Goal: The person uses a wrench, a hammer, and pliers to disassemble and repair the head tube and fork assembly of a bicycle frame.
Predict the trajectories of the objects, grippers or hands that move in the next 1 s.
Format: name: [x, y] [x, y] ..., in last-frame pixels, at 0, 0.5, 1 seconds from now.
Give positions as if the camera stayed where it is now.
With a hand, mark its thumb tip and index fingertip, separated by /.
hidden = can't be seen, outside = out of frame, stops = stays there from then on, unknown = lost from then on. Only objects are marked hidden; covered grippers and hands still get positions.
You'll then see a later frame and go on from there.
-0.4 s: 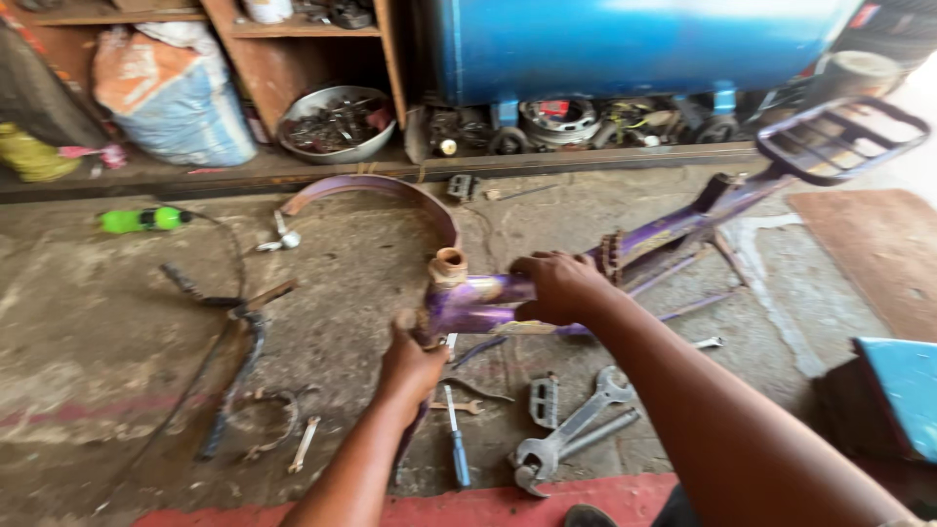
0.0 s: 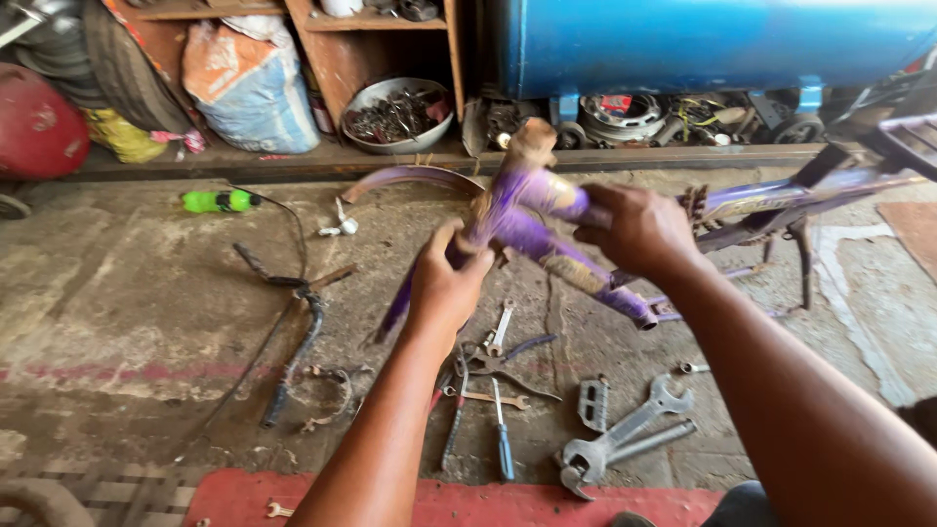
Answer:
purple bicycle frame with fork: [666, 242] [588, 212] [582, 216]
left hand: [492, 259]/[460, 227] [401, 287]/[385, 268] [358, 270]/[340, 252]
right hand: [574, 237]/[581, 203] [523, 207]/[531, 178] [523, 214]/[539, 176]

